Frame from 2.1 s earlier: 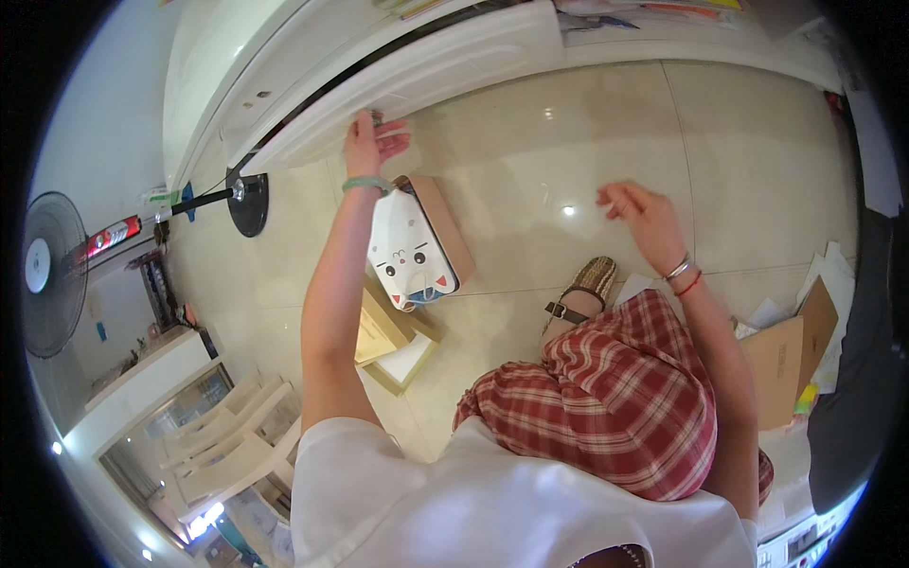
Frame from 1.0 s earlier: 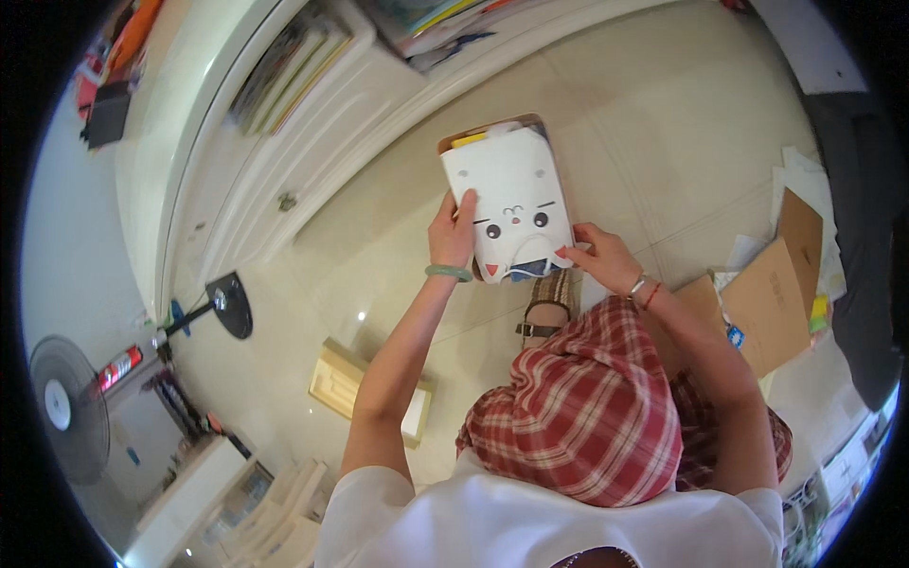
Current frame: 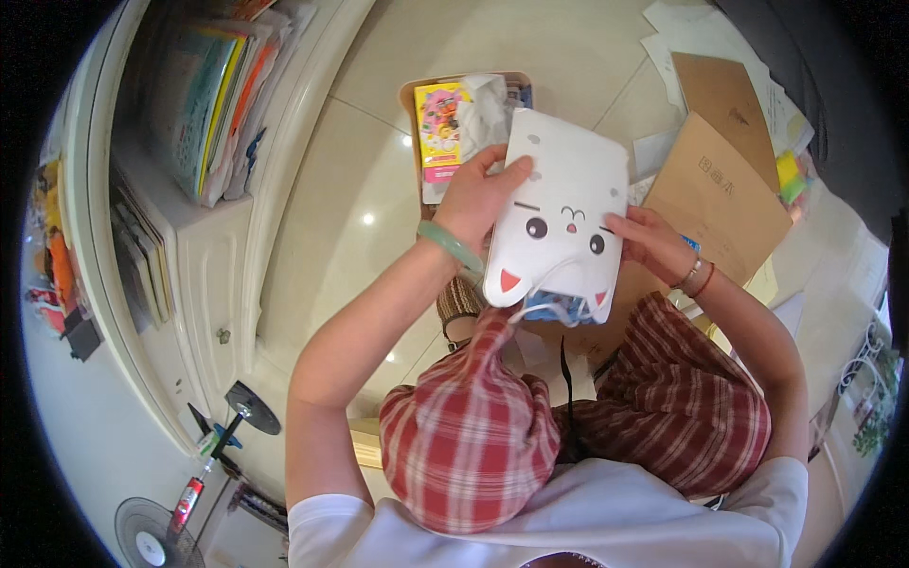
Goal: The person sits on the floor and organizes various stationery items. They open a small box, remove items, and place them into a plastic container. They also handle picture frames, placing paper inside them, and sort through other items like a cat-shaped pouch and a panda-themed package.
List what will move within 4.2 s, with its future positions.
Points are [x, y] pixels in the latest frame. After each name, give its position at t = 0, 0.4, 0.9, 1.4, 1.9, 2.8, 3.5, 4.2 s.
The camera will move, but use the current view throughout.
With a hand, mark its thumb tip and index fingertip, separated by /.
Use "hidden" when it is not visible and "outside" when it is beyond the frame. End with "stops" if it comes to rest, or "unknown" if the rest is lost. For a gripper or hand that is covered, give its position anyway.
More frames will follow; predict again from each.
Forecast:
white cat-shaped pouch: [558, 216] [630, 217] [650, 199] [672, 168] [677, 159] [640, 139] stops
crumpled white tissue: [484, 116] [484, 116] [484, 116] [484, 116] [484, 116] [607, 270] [604, 284] [604, 284]
small yellow and pink box: [442, 131] [442, 131] [442, 131] [442, 131] [442, 131] [442, 131] [454, 133] [478, 166]
left hand: [526, 157]/[527, 156] [631, 262]/[635, 203] [634, 236]/[637, 197] [654, 211]/[657, 163] [659, 216]/[647, 181] [579, 286]/[584, 257] [422, 149]/[462, 113] [461, 191]/[456, 110]
right hand: [611, 217]/[592, 221] [654, 205]/[641, 223] [676, 182]/[671, 208] [721, 164]/[699, 189] [706, 184]/[700, 164] [604, 252]/[601, 213] [599, 237]/[594, 221] [607, 228]/[595, 206]

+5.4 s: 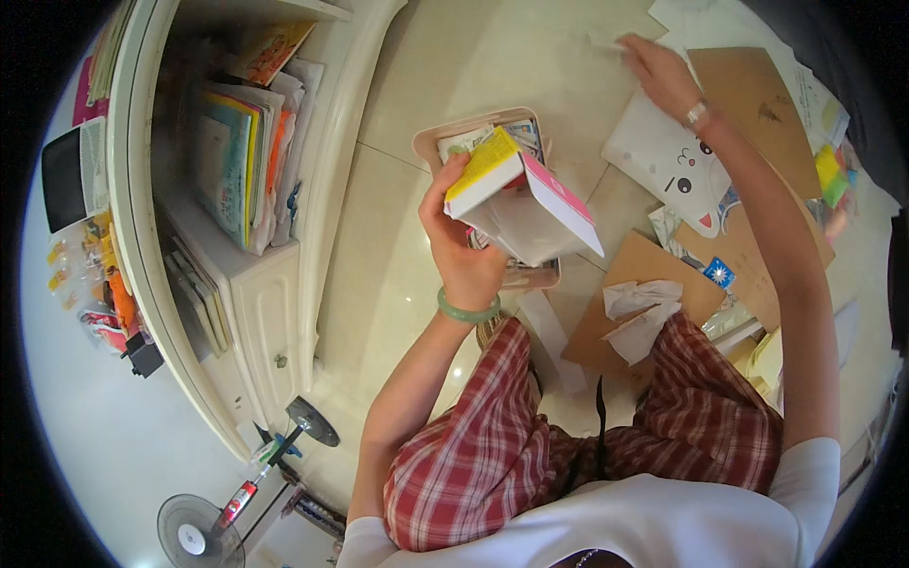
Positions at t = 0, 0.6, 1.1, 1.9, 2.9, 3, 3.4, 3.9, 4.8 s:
small yellow and pink box: [504, 185] [574, 190] [578, 205] [609, 210] [670, 279] [673, 279] [619, 234] [622, 231] [646, 236]
clear plastic bag: [523, 230] [649, 324] stops
small translucent plastic wrapper: hidden [617, 227] [705, 287] hidden hidden hidden hidden hidden hidden
small red toy: hidden hidden [574, 185] [597, 194] [699, 249] [706, 254] [730, 270] [750, 308] [775, 327]
small bluish card packet: hidden hidden hidden [597, 167] [658, 210] [663, 214] [681, 229] [698, 248] [672, 243]
left hand: [527, 216]/[455, 168] [579, 228]/[532, 164] [586, 233]/[513, 168] [610, 240]/[543, 171] [662, 308]/[717, 283] [659, 311]/[719, 287] [601, 269]/[570, 195] [597, 265]/[552, 208] [618, 269]/[581, 210]
right hand: [630, 62]/[620, 44] [651, 246]/[655, 206] [731, 259]/[722, 276] [711, 293]/[704, 249] [688, 237]/[652, 226] [692, 241]/[656, 232] [732, 236]/[719, 248] [747, 273]/[731, 277] [784, 332]/[762, 287]

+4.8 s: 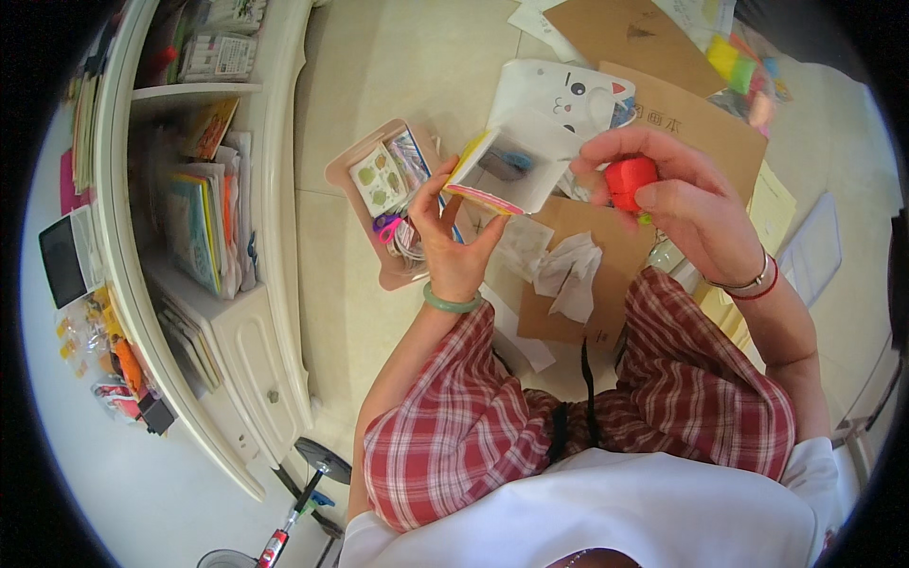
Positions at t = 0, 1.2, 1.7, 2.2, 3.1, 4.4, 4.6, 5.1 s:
small yellow and pink box: [498, 173] [535, 190] [552, 258] [546, 252] [586, 261] [575, 258] [563, 258] [546, 256]
small red toy: [631, 183] [526, 199] hidden hidden hidden hidden hidden hidden
left hand: [508, 217]/[445, 176] [538, 236]/[480, 190] [569, 264]/[549, 197] [563, 244]/[539, 215] [598, 315]/[583, 240] [587, 264]/[581, 231] [583, 251]/[560, 212] [569, 252]/[528, 193]
right hand: [642, 182]/[595, 154] [611, 188]/[602, 129] [597, 175]/[580, 165] [595, 200]/[563, 177] [619, 182]/[590, 174] [602, 201]/[581, 183] [587, 218]/[559, 199] [566, 227]/[544, 200]

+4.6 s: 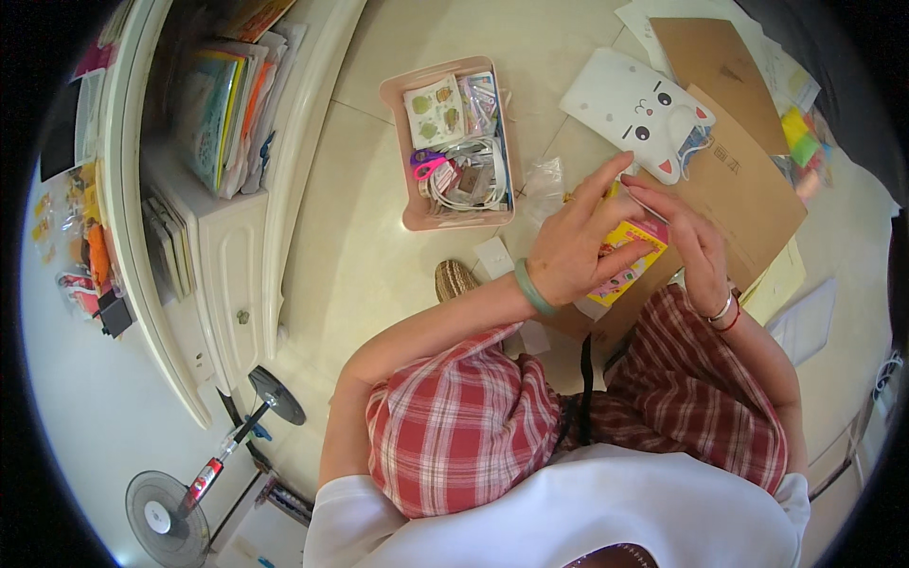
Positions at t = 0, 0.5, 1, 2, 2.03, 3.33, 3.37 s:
small yellow and pink box: [625, 251] [611, 243] [567, 269] [395, 240] [396, 241] [411, 250] [412, 250]
pink and purple scissors: [430, 162] [430, 162] [430, 162] [435, 154] [433, 151] [459, 100] [460, 101]
left hand: [643, 250]/[636, 206] [632, 247]/[616, 175] [572, 226]/[570, 186] [353, 229]/[366, 221] [353, 230]/[366, 222] [363, 246]/[375, 238] [364, 246]/[375, 238]
right hand: [664, 221]/[640, 193] [641, 222]/[624, 188] [577, 249]/[568, 208] [448, 159]/[448, 143] [448, 160]/[448, 144] [484, 77]/[473, 86] [485, 77]/[475, 86]

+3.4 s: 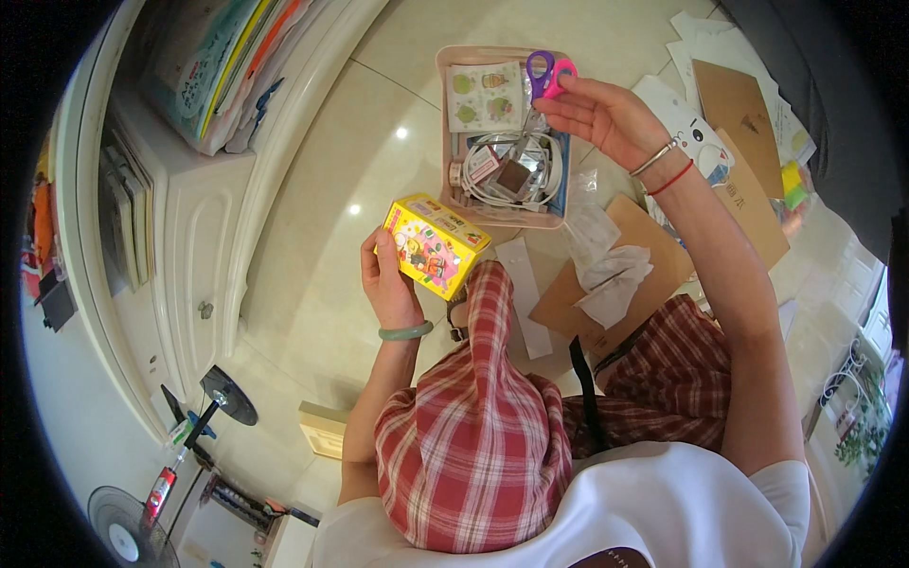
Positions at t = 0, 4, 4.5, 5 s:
small yellow and pink box: [435, 244] [464, 248] stops
small clear case with brown insert: [513, 176] hidden hidden [493, 171]
left hand: [379, 235]/[388, 227] [544, 179]/[546, 144] [538, 161]/[535, 131] [506, 183]/[499, 157]

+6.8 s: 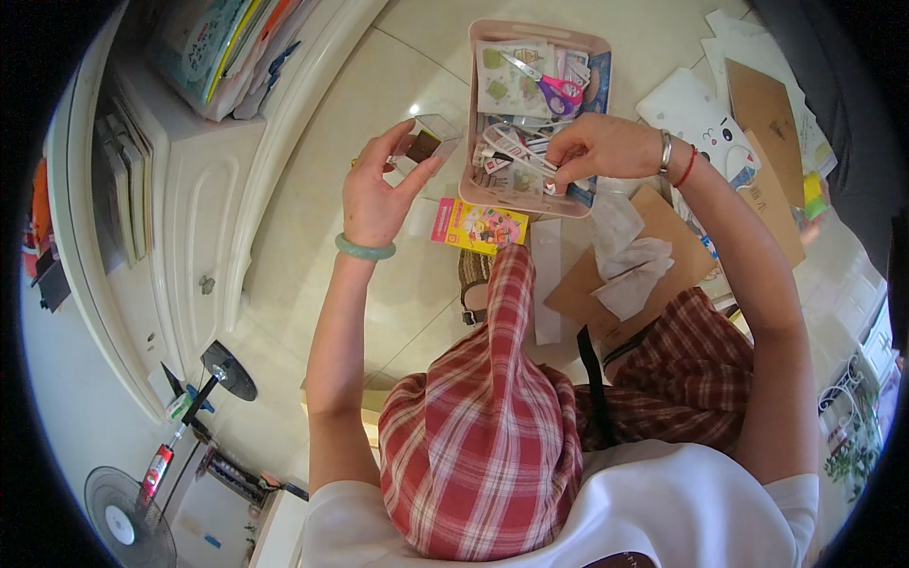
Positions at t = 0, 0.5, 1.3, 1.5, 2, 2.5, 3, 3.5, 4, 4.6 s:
small yellow and pink box: [481, 227] [481, 227] [481, 227] [481, 227] [481, 227] [481, 227] [477, 225] [444, 243] [528, 115] [543, 145]
pink and purple scissors: [550, 87] [550, 87] [550, 87] [550, 87] [550, 87] [550, 87] [553, 91] [558, 71] [566, 31] [154, 2]
small clear case with brown insert: [438, 145] [434, 151] [417, 143] [442, 142] [537, 128] [519, 164] [521, 163] [521, 163] hidden hidden
coiled white cable: [520, 151] [553, 116] [544, 138] [533, 144] [556, 144] [543, 160] stops
right hand: [558, 183]/[562, 175] [583, 153]/[578, 162] [555, 185]/[553, 182] [547, 189]/[543, 184] [547, 196]/[532, 192] [584, 131]/[577, 117] [559, 108]/[565, 89] [561, 82]/[567, 71] [587, 35]/[568, 37] [509, 33]/outside

